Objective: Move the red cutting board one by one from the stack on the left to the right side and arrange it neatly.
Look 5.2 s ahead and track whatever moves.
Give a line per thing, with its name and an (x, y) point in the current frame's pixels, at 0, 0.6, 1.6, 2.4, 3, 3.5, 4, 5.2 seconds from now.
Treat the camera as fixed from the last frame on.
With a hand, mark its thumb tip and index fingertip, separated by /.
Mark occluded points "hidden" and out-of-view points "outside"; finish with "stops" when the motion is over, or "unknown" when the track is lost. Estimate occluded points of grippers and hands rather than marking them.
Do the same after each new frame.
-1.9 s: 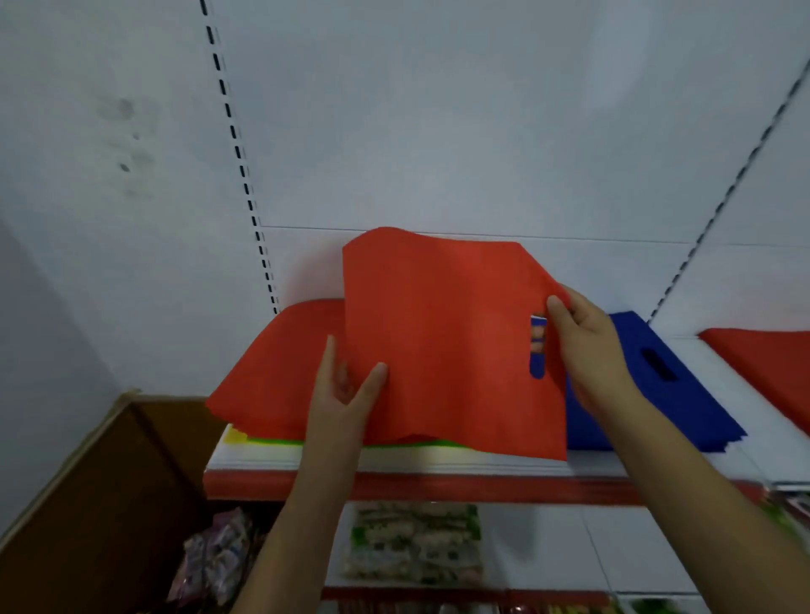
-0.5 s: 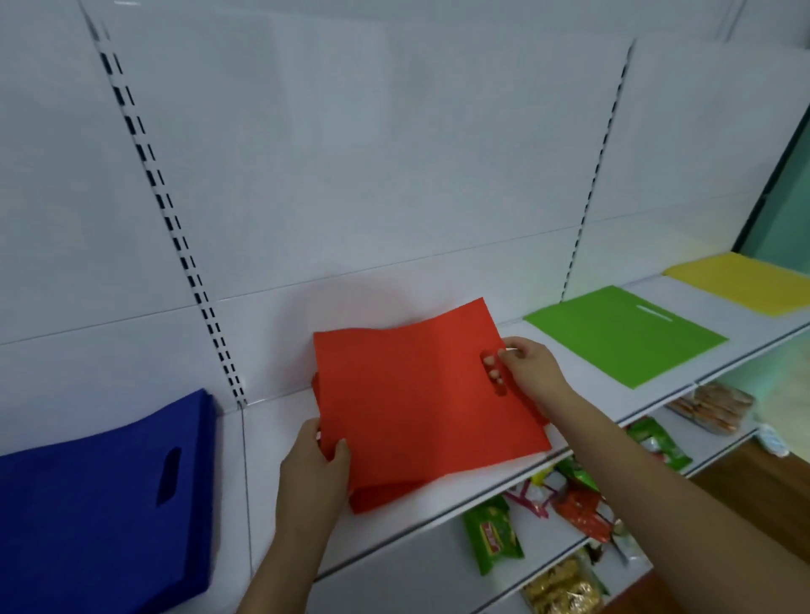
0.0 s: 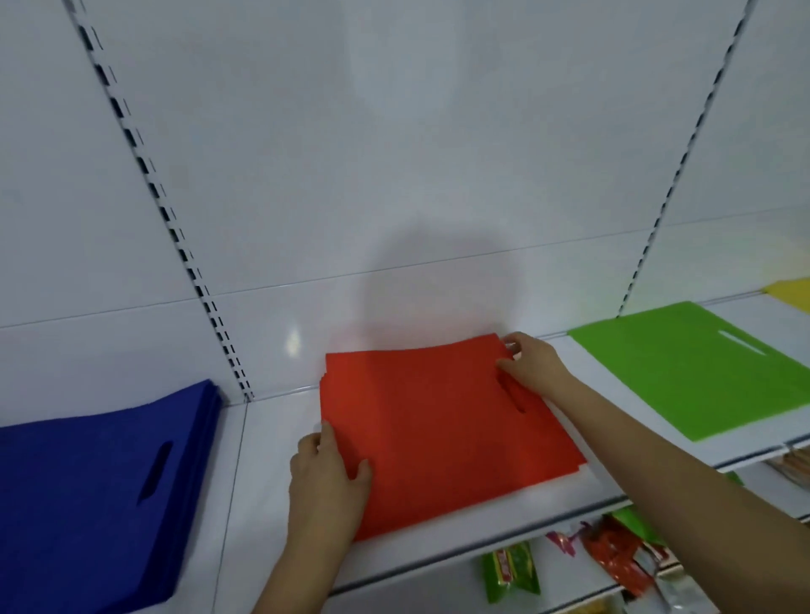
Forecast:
red flat bag with handle slot: (440, 430) (414, 406) (414, 406) (414, 406) (414, 406) (414, 406) (414, 406) hidden
red flat bag with handle slot: outside outside outside outside outside outside outside (439, 429)
left hand: (367, 458)/(326, 422) (342, 455)/(307, 419) outside outside outside outside outside (356, 477)/(320, 442)
right hand: (498, 363)/(503, 343) (398, 333)/(408, 327) outside outside outside outside outside (501, 365)/(507, 356)

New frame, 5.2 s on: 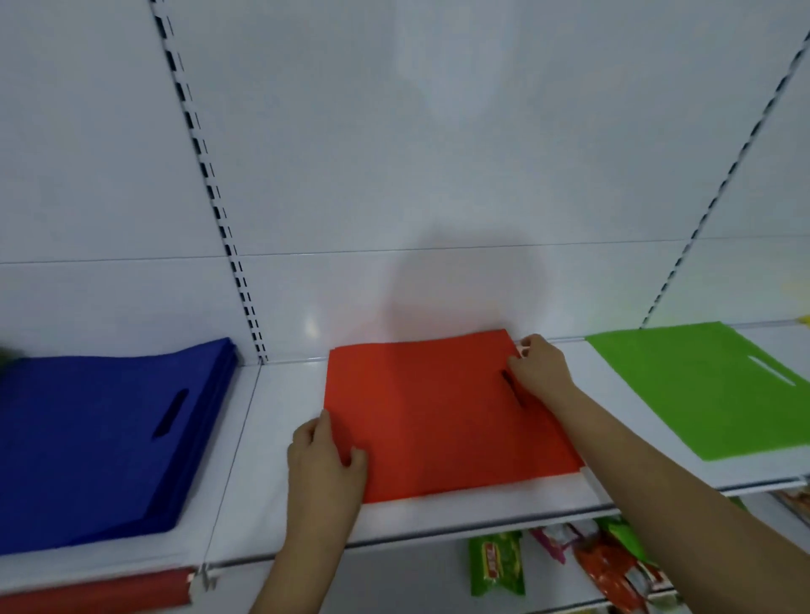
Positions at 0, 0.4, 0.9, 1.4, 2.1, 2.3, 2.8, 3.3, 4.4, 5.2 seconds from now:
red flat bag with handle slot: (443, 415) (428, 392) (428, 392) (428, 392) (428, 392) (428, 392) (428, 392) (428, 392) hidden hidden
red flat bag with handle slot: outside outside outside outside outside outside outside (169, 453) (437, 412) (348, 379)
left hand: (356, 445)/(325, 409) (360, 423)/(326, 389) (10, 498)/outside outside outside outside outside outside (353, 452)/(334, 409) outside
right hand: (513, 359)/(520, 351) (483, 338)/(490, 318) (63, 306)/(82, 265) outside outside outside outside (322, 410)/(327, 395) (509, 343)/(519, 339) outside

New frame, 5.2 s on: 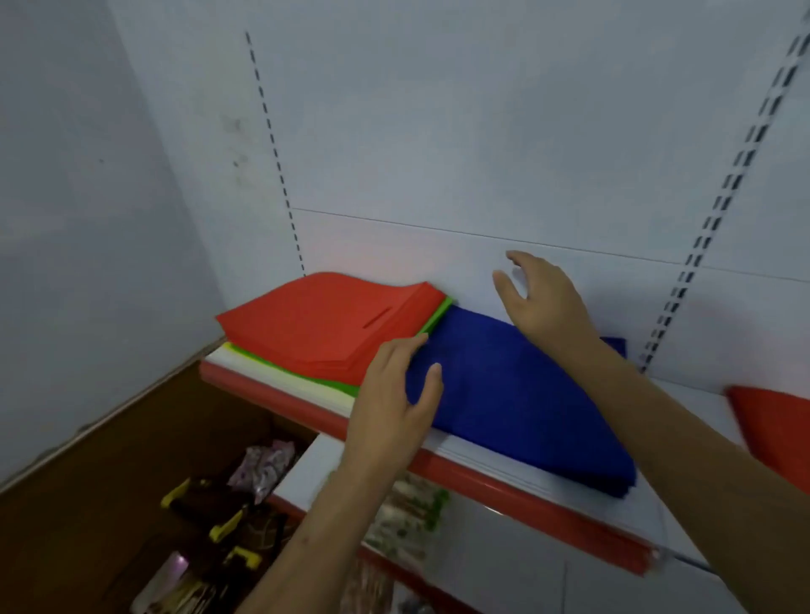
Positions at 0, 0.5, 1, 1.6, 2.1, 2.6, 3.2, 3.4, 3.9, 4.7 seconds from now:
red flat bag with handle slot: (323, 319) (323, 319) (359, 324) (391, 310) (583, 358) outside (786, 489) (780, 489) outside outside
left hand: (436, 363)/(428, 332) (252, 322)/(247, 311) (262, 328)/(259, 319) (266, 290)/(265, 273) (432, 329)/(428, 329) (775, 474)/(771, 469) outside outside/(793, 469) (699, 452)/(659, 393) (251, 331)/(248, 315)
right hand: (498, 275)/(510, 256) (380, 291)/(408, 272) (385, 303)/(404, 303) (412, 236)/(413, 217) (729, 325)/(709, 336) outside outside outside (723, 316)/(733, 292) (375, 290)/(402, 268)

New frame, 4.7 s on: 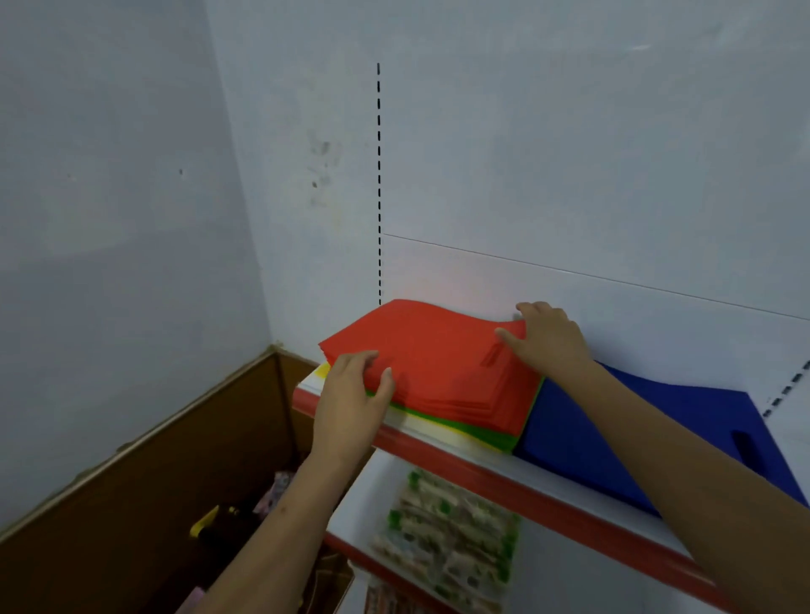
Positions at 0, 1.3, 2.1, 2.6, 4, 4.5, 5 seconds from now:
red flat bag with handle slot: (421, 352) (458, 307) outside outside outside stops
left hand: (388, 366)/(377, 347) (390, 308)/(419, 317) (731, 457)/(690, 391) outside outside (662, 453)/(616, 414) (363, 374)/(341, 357)
right hand: (498, 327)/(518, 305) (545, 275)/(536, 261) outside outside outside (672, 350)/(668, 320) (502, 325)/(527, 305)

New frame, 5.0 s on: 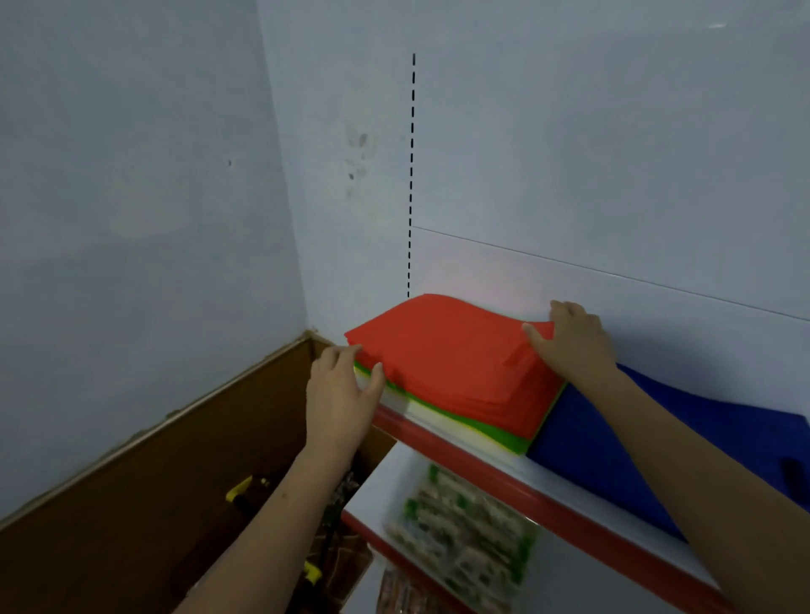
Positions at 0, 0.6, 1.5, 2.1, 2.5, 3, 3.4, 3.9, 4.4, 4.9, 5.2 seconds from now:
red flat bag with handle slot: (449, 348) (455, 352) (575, 357) outside outside outside outside outside stops
left hand: (379, 363)/(360, 345) (384, 343)/(378, 332) (457, 324)/(456, 330) outside outside outside outside outside (565, 558)/(510, 476) (422, 401)/(402, 371) (394, 346)/(370, 320)
right hand: (525, 324)/(555, 305) (523, 334)/(541, 334) (743, 386)/(774, 359) outside outside outside outside outside (638, 375)/(660, 342) (531, 337)/(566, 311) (523, 347)/(561, 328)

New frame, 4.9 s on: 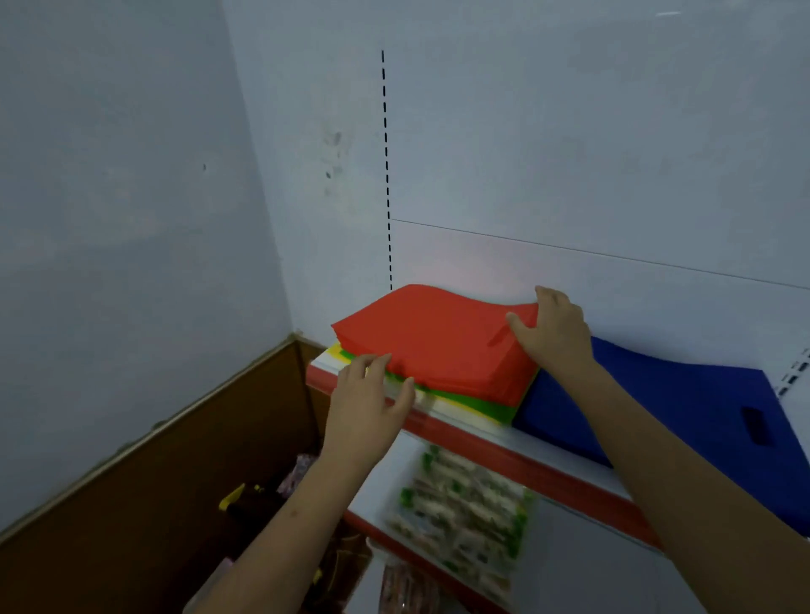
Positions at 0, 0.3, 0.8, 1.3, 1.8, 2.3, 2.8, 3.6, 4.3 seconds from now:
red flat bag with handle slot: (433, 335) (433, 335) (450, 331) (459, 300) (642, 424) outside outside outside outside
left hand: (410, 377)/(390, 352) (380, 332)/(356, 309) (382, 340)/(380, 326) (389, 292)/(390, 266) (551, 365)/(556, 340) outside outside outside outside/(785, 455)
right hand: (509, 312)/(541, 287) (504, 326)/(538, 306) (514, 329)/(529, 317) (550, 301)/(559, 284) outside outside outside outside outside

